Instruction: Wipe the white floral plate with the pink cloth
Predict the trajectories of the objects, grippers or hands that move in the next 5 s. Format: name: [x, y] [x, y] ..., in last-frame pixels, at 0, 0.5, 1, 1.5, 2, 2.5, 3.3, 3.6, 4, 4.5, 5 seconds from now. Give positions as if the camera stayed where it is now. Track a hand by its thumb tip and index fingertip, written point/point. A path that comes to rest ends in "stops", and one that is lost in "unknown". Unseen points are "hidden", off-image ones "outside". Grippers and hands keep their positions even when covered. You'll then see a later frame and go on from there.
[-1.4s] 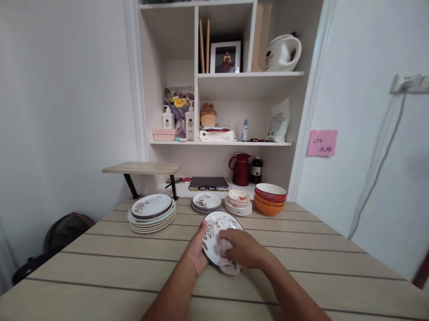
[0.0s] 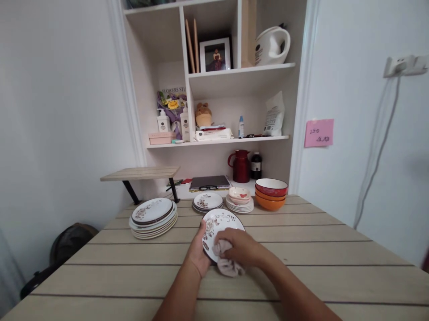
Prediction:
white floral plate: [223, 236] [225, 237] [230, 245] [222, 235] [225, 238] [225, 238] [228, 242] [226, 241] [229, 242] stops
pink cloth: [227, 259] [231, 228] [216, 217] [225, 246] [231, 228] [216, 226] [226, 218] [224, 245] [226, 223] [233, 273] [228, 218]
right hand: [225, 259]/[216, 248] [240, 228]/[229, 217] [218, 234]/[213, 213] [233, 253]/[226, 241] [236, 233]/[231, 225] [221, 234]/[213, 220] [227, 225]/[223, 215] [228, 250]/[221, 240] [230, 229]/[223, 218] [235, 277]/[222, 263] [232, 225]/[227, 213]

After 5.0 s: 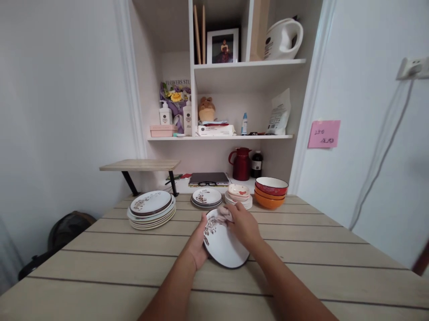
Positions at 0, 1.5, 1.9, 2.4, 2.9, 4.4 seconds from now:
pink cloth: [225, 214] [209, 245] [228, 232] [224, 225] [212, 237] [229, 233]
right hand: [229, 220]/[225, 209] [212, 249]/[203, 239] [226, 232]/[225, 222] [222, 224]/[220, 215] [211, 234]/[207, 225] [233, 234]/[224, 223]

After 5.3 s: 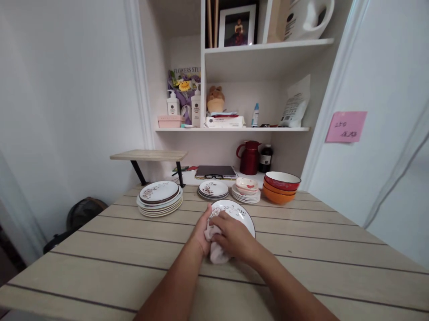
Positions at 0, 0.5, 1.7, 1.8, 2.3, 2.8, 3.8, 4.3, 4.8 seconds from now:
pink cloth: [216, 243] [231, 233] [234, 227] [229, 244] [236, 222] [226, 215] [231, 247] [240, 234] [232, 216]
right hand: [218, 236]/[210, 229] [230, 231]/[229, 224] [241, 230]/[230, 223] [232, 240]/[222, 236] [243, 221]/[232, 214] [234, 219]/[221, 208] [229, 240]/[225, 236] [242, 226]/[237, 223] [239, 214]/[229, 207]

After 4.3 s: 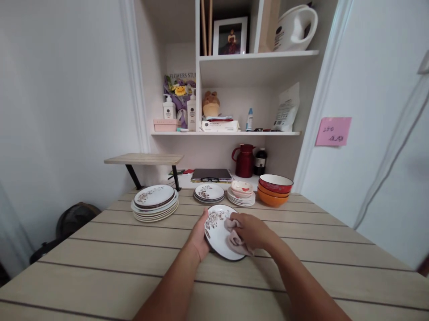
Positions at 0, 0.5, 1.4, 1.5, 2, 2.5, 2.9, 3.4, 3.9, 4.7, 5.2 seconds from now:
pink cloth: [235, 238] [228, 220] [236, 251] [225, 249] [227, 224] [217, 232] [232, 231] [226, 215] [219, 225] [233, 224] [239, 247]
right hand: [237, 230]/[232, 227] [234, 218]/[225, 211] [235, 240]/[230, 236] [224, 240]/[218, 237] [227, 213]/[223, 218] [226, 238]/[211, 229] [237, 237]/[230, 228] [231, 224]/[224, 212] [219, 227]/[213, 218] [233, 224]/[234, 220] [238, 247]/[231, 238]

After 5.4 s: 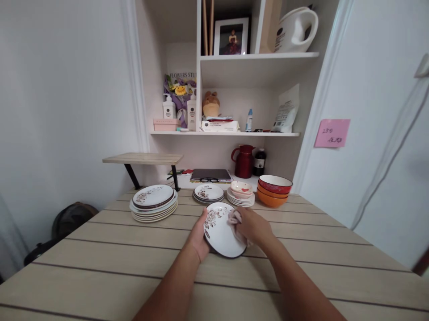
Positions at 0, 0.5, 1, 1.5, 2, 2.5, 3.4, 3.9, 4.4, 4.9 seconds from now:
pink cloth: [237, 224] [215, 212] [225, 207] [235, 240] [220, 219] [214, 227] [231, 229] [215, 215] [230, 241] [235, 225]
right hand: [242, 226]/[237, 219] [217, 217]/[213, 207] [224, 214]/[223, 206] [237, 239]/[233, 231] [220, 220]/[218, 212] [213, 233]/[213, 225] [231, 225]/[233, 222] [216, 223]/[215, 207] [237, 249]/[228, 241] [239, 229]/[234, 224]

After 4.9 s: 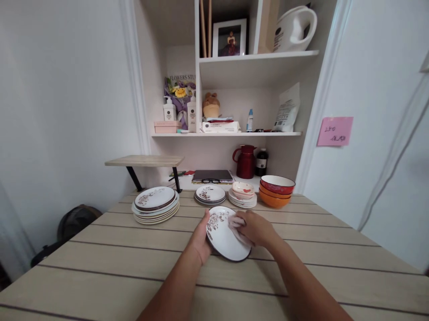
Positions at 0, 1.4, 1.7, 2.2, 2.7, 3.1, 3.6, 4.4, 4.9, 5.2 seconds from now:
pink cloth: [237, 226] [224, 227] [216, 242] [214, 226] [236, 246] [232, 225] [220, 217] [228, 214] [214, 218] [228, 226]
right hand: [242, 230]/[237, 225] [227, 232]/[225, 223] [216, 240]/[213, 232] [214, 233]/[212, 227] [235, 242]/[231, 236] [233, 225]/[231, 221] [220, 221]/[219, 212] [230, 218]/[228, 209] [215, 223]/[215, 207] [229, 236]/[229, 225]

